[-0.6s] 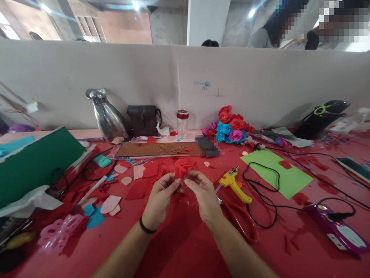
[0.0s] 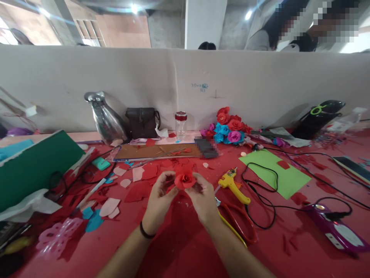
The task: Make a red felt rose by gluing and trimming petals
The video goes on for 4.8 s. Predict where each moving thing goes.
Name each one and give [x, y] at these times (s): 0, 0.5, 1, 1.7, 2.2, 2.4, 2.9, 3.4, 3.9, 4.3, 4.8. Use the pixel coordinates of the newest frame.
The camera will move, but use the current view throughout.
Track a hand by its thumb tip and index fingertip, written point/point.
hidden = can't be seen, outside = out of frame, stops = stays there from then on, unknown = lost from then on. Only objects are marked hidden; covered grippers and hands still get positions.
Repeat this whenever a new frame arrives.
red felt rose: [184, 179] [184, 182] [186, 177] [183, 181] [186, 174] [185, 174] [173, 168] [167, 165] [168, 165] [173, 169] [177, 170]
yellow hot glue gun: [231, 185] [231, 185] [231, 185] [231, 185] [231, 185] [231, 185] [231, 185] [229, 181] [247, 155] [201, 185] [198, 185]
left hand: [180, 185]/[177, 177] [175, 180]/[174, 183] [177, 181]/[177, 180] [178, 183]/[176, 181] [178, 183]/[177, 176] [184, 188]/[183, 178] [173, 178]/[174, 178] [167, 177]/[166, 178] [168, 178]/[168, 176] [172, 179]/[173, 178] [172, 180]/[175, 177]
right hand: [182, 183]/[182, 177] [185, 184]/[182, 178] [185, 183]/[183, 178] [181, 187]/[179, 181] [180, 183]/[180, 180] [182, 182]/[188, 177] [204, 183]/[206, 173] [233, 190]/[232, 183] [236, 165]/[235, 166] [195, 192]/[199, 192] [195, 193]/[198, 194]

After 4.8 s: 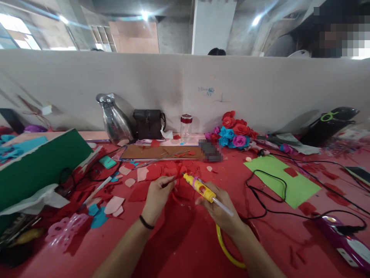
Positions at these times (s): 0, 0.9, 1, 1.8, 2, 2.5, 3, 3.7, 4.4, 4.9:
red felt rose: [181, 172] [181, 172] [181, 172] [179, 170] [174, 167] [179, 166] [187, 173] [183, 175] [184, 174] [182, 178]
yellow hot glue gun: [202, 188] [200, 190] [200, 190] [200, 191] [213, 184] [233, 194] stops
left hand: [176, 181]/[179, 179] [174, 182]/[180, 180] [174, 182]/[180, 180] [172, 180]/[176, 178] [171, 177]/[171, 175] [177, 180]/[173, 176] [186, 188]/[182, 180] [180, 182]/[178, 183] [182, 183]/[178, 179] [180, 182]/[178, 183]
right hand: [198, 196]/[201, 197] [197, 197]/[199, 198] [197, 197]/[198, 198] [197, 199]/[201, 199] [210, 191]/[215, 193] [189, 183]/[185, 183] [184, 184]/[185, 185] [179, 186]/[180, 191] [181, 186]/[182, 192] [178, 188]/[180, 194]

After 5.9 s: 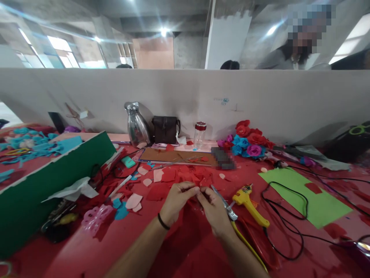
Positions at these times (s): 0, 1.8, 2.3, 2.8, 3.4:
red felt rose: [200, 180] [204, 217] [198, 213] [195, 212] [198, 218]
left hand: [200, 187]/[197, 193] [183, 225]/[188, 230] [181, 223]/[185, 226] [193, 237]/[201, 238] [189, 239]/[203, 235]

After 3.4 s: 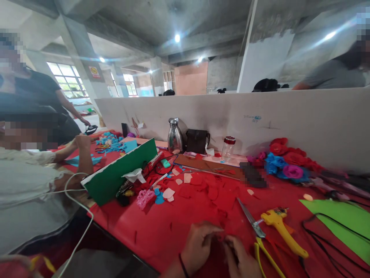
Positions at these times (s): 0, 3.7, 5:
red felt rose: [222, 219] [224, 213] [248, 241]
left hand: [212, 232]/[226, 233] [217, 238]/[225, 239] [221, 250]/[231, 252]

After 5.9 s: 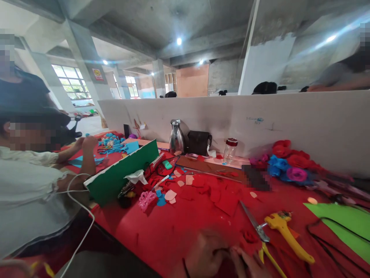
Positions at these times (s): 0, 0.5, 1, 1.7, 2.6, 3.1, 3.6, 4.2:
red felt rose: [249, 239] [245, 234] [245, 231] [225, 181] [223, 183] [224, 186] stops
left hand: [225, 248]/[232, 257] [227, 244]/[230, 248] [228, 244]/[228, 245] [225, 188]/[223, 190] [223, 193]/[218, 192] [228, 194]/[224, 194] [225, 193]/[222, 182] [222, 191]/[222, 189]

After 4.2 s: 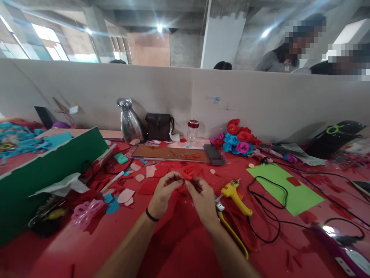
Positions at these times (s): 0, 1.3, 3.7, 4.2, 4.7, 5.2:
red felt rose: [187, 175] [188, 176] [179, 170] [177, 167] [175, 167] [178, 168]
yellow hot glue gun: [234, 195] [234, 195] [234, 195] [230, 190] [218, 171] [202, 181]
left hand: [183, 182]/[182, 180] [183, 186]/[182, 180] [179, 176]/[177, 176] [178, 174]/[176, 176] [177, 174]/[175, 176] [179, 176]/[178, 176]

